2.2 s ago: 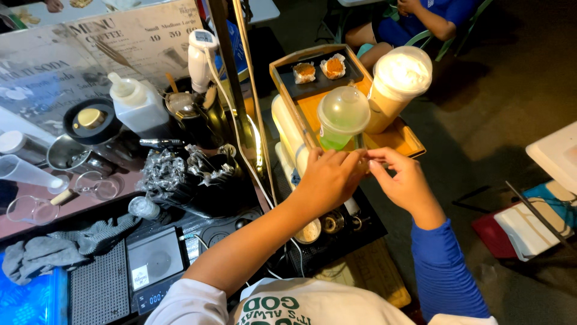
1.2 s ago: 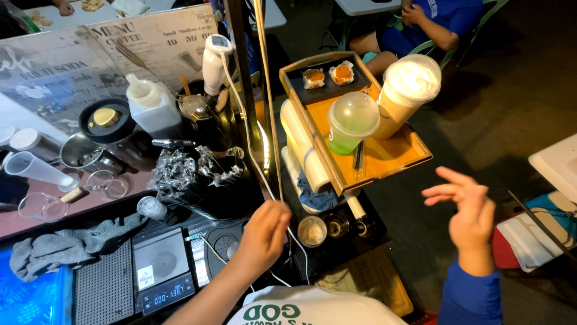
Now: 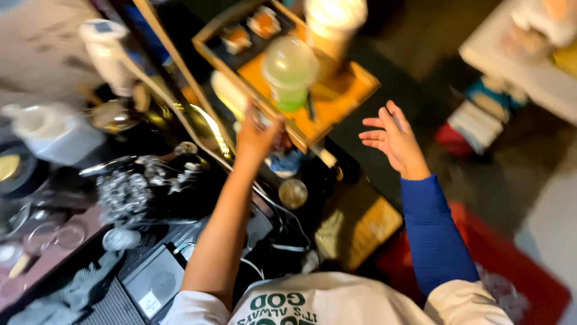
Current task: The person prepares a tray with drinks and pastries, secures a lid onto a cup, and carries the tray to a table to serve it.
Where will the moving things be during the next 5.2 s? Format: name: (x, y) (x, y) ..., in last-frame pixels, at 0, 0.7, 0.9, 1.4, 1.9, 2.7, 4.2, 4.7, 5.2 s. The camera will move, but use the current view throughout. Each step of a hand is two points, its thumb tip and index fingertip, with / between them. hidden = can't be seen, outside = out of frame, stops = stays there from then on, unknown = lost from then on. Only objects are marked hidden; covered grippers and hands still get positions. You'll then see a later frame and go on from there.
wooden serving tray with drinks and pastries: (284, 77) (307, 70) (306, 76) (309, 78) (304, 68) (332, 49) (314, 38) (313, 46) (313, 48)
wrapped black straws: (310, 104) (310, 104) (310, 104) (310, 104) (310, 104) (310, 104) (310, 104) (303, 81) (305, 82)
left hand: (281, 119)/(250, 101) (292, 114)/(286, 116) (303, 128)/(295, 129) (305, 139)/(291, 137) (312, 135)/(299, 135) (314, 136)/(301, 130) (273, 126)/(253, 120) (278, 124)/(260, 117) (268, 140)/(257, 142)
right hand: (386, 114)/(387, 106) (505, 252)/(506, 237) (505, 232)/(504, 214) (459, 198)/(448, 188) (452, 230)/(440, 210) (434, 149)/(415, 134) (304, 30)/(303, 44) (303, 43)/(305, 57) (306, 39)/(294, 53)

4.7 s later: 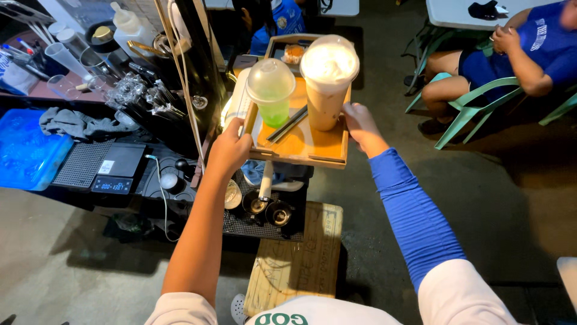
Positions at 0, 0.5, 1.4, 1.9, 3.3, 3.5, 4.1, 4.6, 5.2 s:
wooden serving tray with drinks and pastries: (302, 104) (299, 105) (321, 106) (396, 123) (427, 157) (432, 172) (474, 180) (468, 146) (544, 153)
dark grey cloth: (290, 170) (290, 170) (286, 175) (244, 138) (224, 194) (224, 194) (224, 194) hidden hidden
wrapped black straws: (288, 124) (290, 126) (310, 124) (380, 141) (420, 178) (427, 193) (461, 200) (445, 160) (512, 157)
left hand: (245, 137)/(245, 124) (230, 141)/(233, 139) (264, 148)/(276, 151) (227, 58)/(236, 64) (362, 165)/(373, 165) (388, 157)/(404, 163) (431, 161)/(440, 168) (427, 122)/(437, 132) (508, 114)/(511, 123)
right hand: (341, 103)/(339, 115) (341, 101)/(330, 105) (365, 103)/(353, 103) (445, 133)/(431, 128) (479, 175)/(470, 169) (490, 192)/(479, 178) (531, 208)/(511, 200) (519, 180)/(506, 169) outside

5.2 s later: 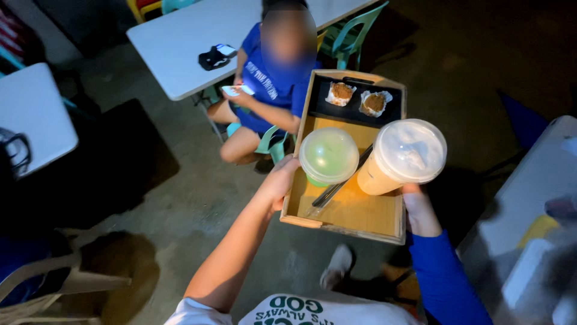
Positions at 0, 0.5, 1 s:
wooden serving tray with drinks and pastries: (348, 158) (339, 136) (321, 126)
wrapped black straws: (335, 185) (324, 168) (307, 152)
left hand: (300, 158)/(309, 158) (292, 143)/(302, 143) (276, 123)/(288, 125)
right hand: (393, 144)/(384, 136) (383, 149)/(380, 142) (368, 138)/(362, 134)

